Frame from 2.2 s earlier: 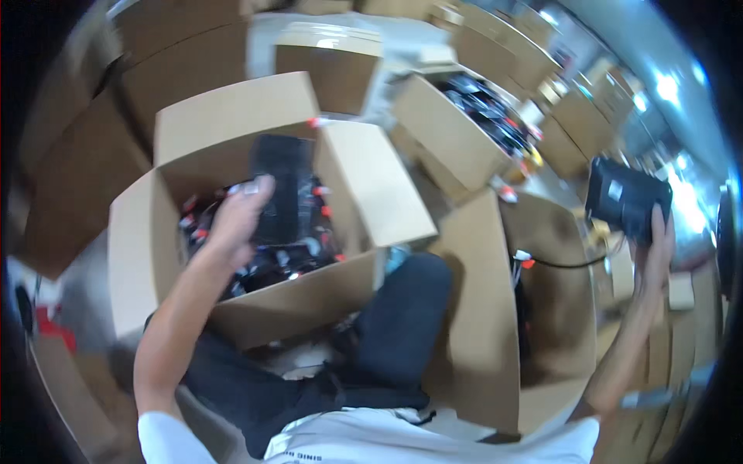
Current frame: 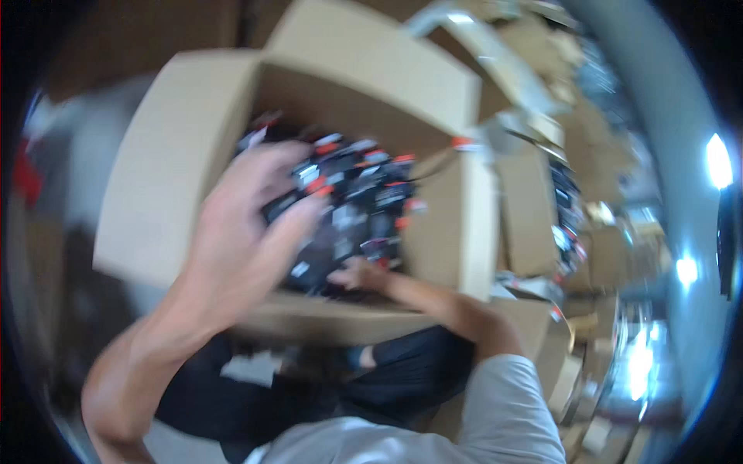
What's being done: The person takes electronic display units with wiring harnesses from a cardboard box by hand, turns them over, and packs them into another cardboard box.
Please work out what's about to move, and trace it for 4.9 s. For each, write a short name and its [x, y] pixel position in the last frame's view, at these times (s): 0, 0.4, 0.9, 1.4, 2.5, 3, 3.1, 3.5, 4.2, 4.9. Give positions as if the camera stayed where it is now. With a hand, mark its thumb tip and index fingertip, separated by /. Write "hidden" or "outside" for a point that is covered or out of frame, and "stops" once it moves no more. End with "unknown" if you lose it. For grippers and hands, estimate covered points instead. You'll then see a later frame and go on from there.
black display unit with wiring harness: [323, 262] [384, 308] hidden hidden hidden hidden hidden hidden hidden hidden
black display unit with wiring harness: [331, 253] [396, 304] hidden hidden hidden hidden hidden hidden hidden hidden
black display unit with wiring harness: hidden hidden hidden [529, 345] [536, 361] [640, 440] [627, 432] [538, 161] [547, 306] [611, 457]
black display unit with wiring harness: hidden hidden hidden hidden hidden hidden hidden hidden [601, 376] [556, 358]
left hand: [315, 204]/[305, 159] [400, 294]/[398, 260] [405, 351]/[407, 335] [406, 347]/[408, 330] [393, 350]/[392, 327] [583, 380]/[567, 374] [612, 369]/[603, 371] [569, 172]/[517, 131] [522, 260]/[510, 253] [517, 363]/[514, 301]
right hand: [343, 292]/[337, 278] [476, 297]/[481, 275] [511, 362]/[510, 363] [499, 333]/[510, 328] [517, 355]/[521, 356] [607, 403]/[621, 400] [590, 425]/[603, 423] [525, 373]/[526, 373] [597, 387]/[595, 381] [561, 388]/[599, 341]

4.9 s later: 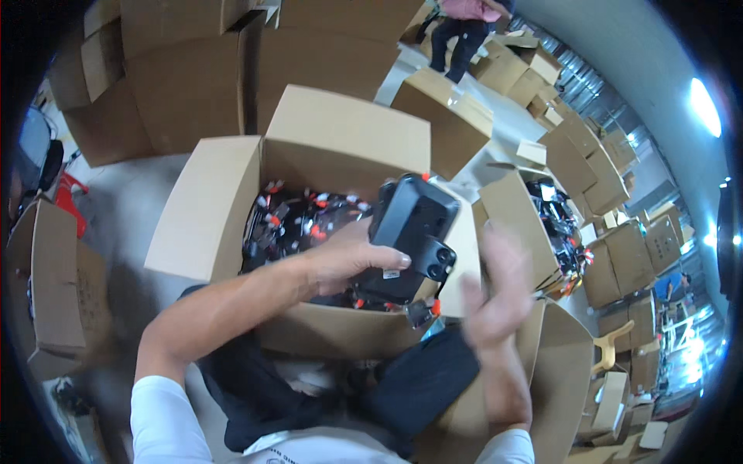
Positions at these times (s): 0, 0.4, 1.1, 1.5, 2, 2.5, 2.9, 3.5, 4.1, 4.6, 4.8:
black display unit with wiring harness: [389, 232] [344, 184] [370, 224] [363, 293] [373, 288] [360, 291] hidden hidden hidden hidden hidden
black display unit with wiring harness: [414, 238] [380, 192] [384, 234] [365, 293] [376, 285] [369, 288] [369, 288] hidden hidden hidden hidden
left hand: [410, 264]/[418, 236] [358, 169]/[377, 181] [325, 270]/[330, 261] [325, 283]/[326, 271] [360, 304]/[347, 295] [372, 325]/[380, 316] [371, 330]/[375, 320] [409, 339]/[415, 329] [414, 333]/[418, 323] stops
right hand: [449, 276]/[484, 238] [417, 170]/[436, 148] [400, 229]/[404, 224] [390, 300]/[394, 292] [382, 306]/[389, 292] [401, 236]/[402, 232] [430, 272]/[432, 259] [536, 377]/[540, 378] [523, 335]/[527, 344] [526, 351]/[526, 352] [526, 350]/[521, 352]

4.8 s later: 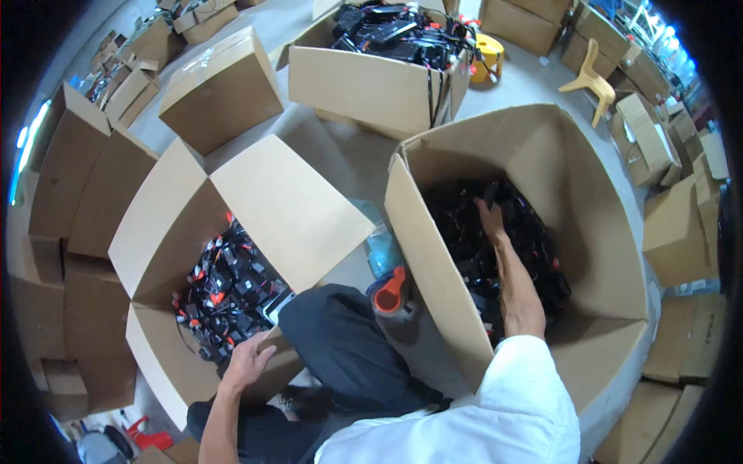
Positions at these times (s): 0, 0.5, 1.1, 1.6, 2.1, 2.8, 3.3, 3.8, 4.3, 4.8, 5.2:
black display unit with wiring harness: [490, 195] [513, 191] [309, 308] [135, 358] [156, 366] [180, 366] [191, 374] [205, 377] [223, 361] [229, 368] [208, 376]
black display unit with wiring harness: hidden hidden hidden hidden [506, 277] [515, 265] [549, 184] [486, 258] [486, 258] hidden hidden
black display unit with wiring harness: hidden hidden hidden hidden hidden hidden hidden hidden [545, 239] [537, 229] [501, 169]
left hand: [275, 347]/[275, 331] [268, 353]/[267, 337] [233, 356]/[240, 291] [128, 383]/[132, 370] [146, 381]/[149, 368] [160, 378]/[161, 364] [172, 388]/[172, 374] [181, 390]/[181, 376] [200, 376]/[199, 364] [207, 381]/[205, 367] [190, 387]/[192, 372]
right hand: [478, 198]/[480, 199] [496, 197]/[498, 210] [372, 345]/[368, 296] [471, 288]/[479, 281] [540, 261]/[543, 266] [560, 252]/[556, 249] [614, 194]/[605, 187] [534, 243]/[532, 241] [546, 249]/[566, 238] [534, 232]/[536, 227] [558, 166]/[547, 156]

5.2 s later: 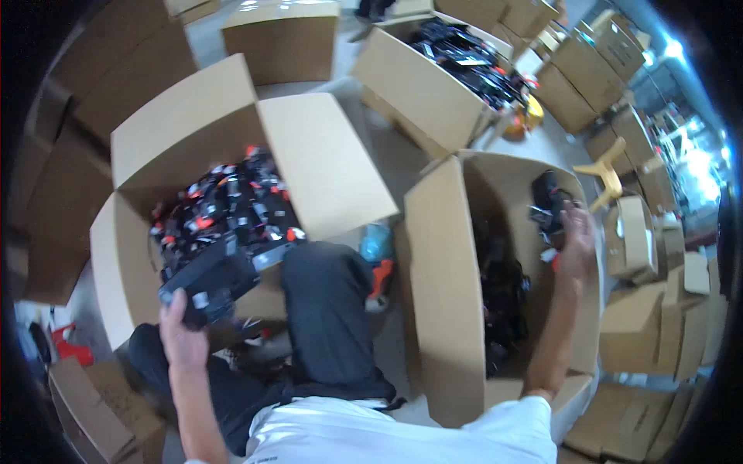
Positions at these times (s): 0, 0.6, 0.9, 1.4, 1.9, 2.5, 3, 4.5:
black display unit with wiring harness: [211, 282] [187, 300] [175, 330] [181, 324] [225, 324] [211, 300] [233, 328] [178, 229]
black display unit with wiring harness: [548, 206] [156, 233] [158, 259] [187, 279] [231, 301] [213, 291] [235, 315] [191, 209]
left hand: [186, 287]/[192, 271] [117, 318]/[123, 295] [107, 339]/[115, 323] [108, 350]/[118, 308] [172, 327]/[179, 316] [174, 331]/[187, 311] [186, 329]/[200, 318] [104, 277]/[113, 265]
right hand: [590, 222]/[584, 211] [110, 298]/[116, 273] [145, 342]/[120, 318] [171, 299]/[178, 277] [181, 304]/[196, 278] [168, 255]/[188, 238] [208, 317]/[215, 286] [204, 218]/[202, 222]

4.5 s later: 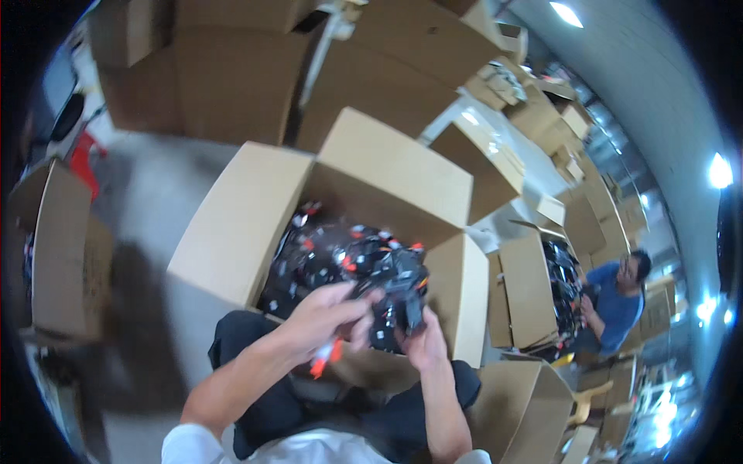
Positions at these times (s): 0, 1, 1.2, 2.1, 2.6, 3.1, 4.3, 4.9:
black display unit with wiring harness: [395, 292] [320, 223] [296, 218] stops
black display unit with wiring harness: [401, 278] [328, 216] [301, 218] stops
black display unit with wiring harness: hidden hidden hidden [497, 448] [525, 421] [509, 349] [344, 287] [408, 361]
black display unit with wiring harness: hidden hidden hidden hidden hidden hidden [613, 402] [420, 370]
left hand: [372, 306]/[383, 301] [361, 273]/[347, 248] [343, 277]/[336, 263] [403, 382]/[400, 369] [444, 379]/[446, 367] [560, 386]/[551, 378] [381, 323]/[379, 304] [397, 413]/[412, 381]
right hand: [427, 307]/[410, 302] [313, 226]/[321, 234] [352, 264]/[356, 261] [497, 447]/[503, 454] [540, 432]/[538, 428] [575, 421]/[575, 413] [630, 411]/[628, 400] [464, 381]/[444, 372]

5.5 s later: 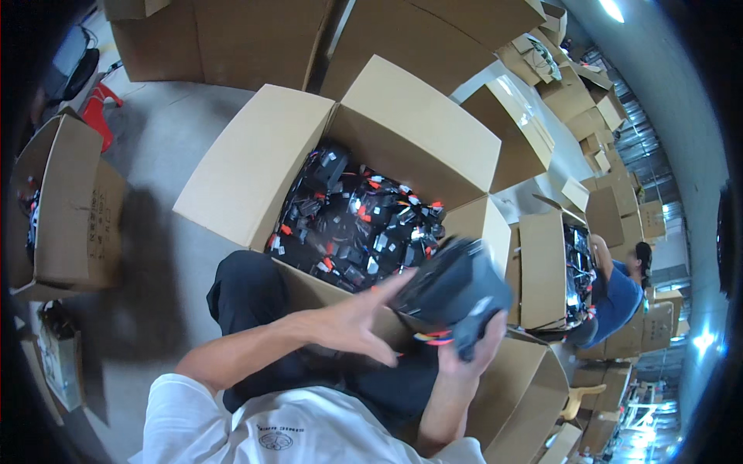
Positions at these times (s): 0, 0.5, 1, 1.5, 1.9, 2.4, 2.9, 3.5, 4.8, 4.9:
black display unit with wiring harness: [455, 290] [385, 211] [350, 182] stops
black display unit with wiring harness: [441, 276] [391, 207] [356, 179] stops
black display unit with wiring harness: hidden hidden hidden hidden hidden hidden [465, 453] [623, 410] [398, 379] [401, 370]
left hand: [403, 354]/[419, 286] [271, 139]/[319, 137] [273, 148]/[306, 149] [331, 191]/[336, 192] [385, 298]/[378, 294] [397, 298]/[385, 292] [399, 303]/[390, 295] [406, 300]/[405, 292] [425, 313]/[424, 289] [420, 278]/[420, 289]
right hand: [498, 312]/[485, 284] [406, 209]/[393, 209] [351, 185]/[342, 189] [480, 294]/[476, 282] [504, 456]/[500, 461] [450, 451]/[459, 452] [459, 461]/[462, 463] [590, 435]/[605, 435] [420, 383]/[433, 342] [424, 372]/[428, 336]

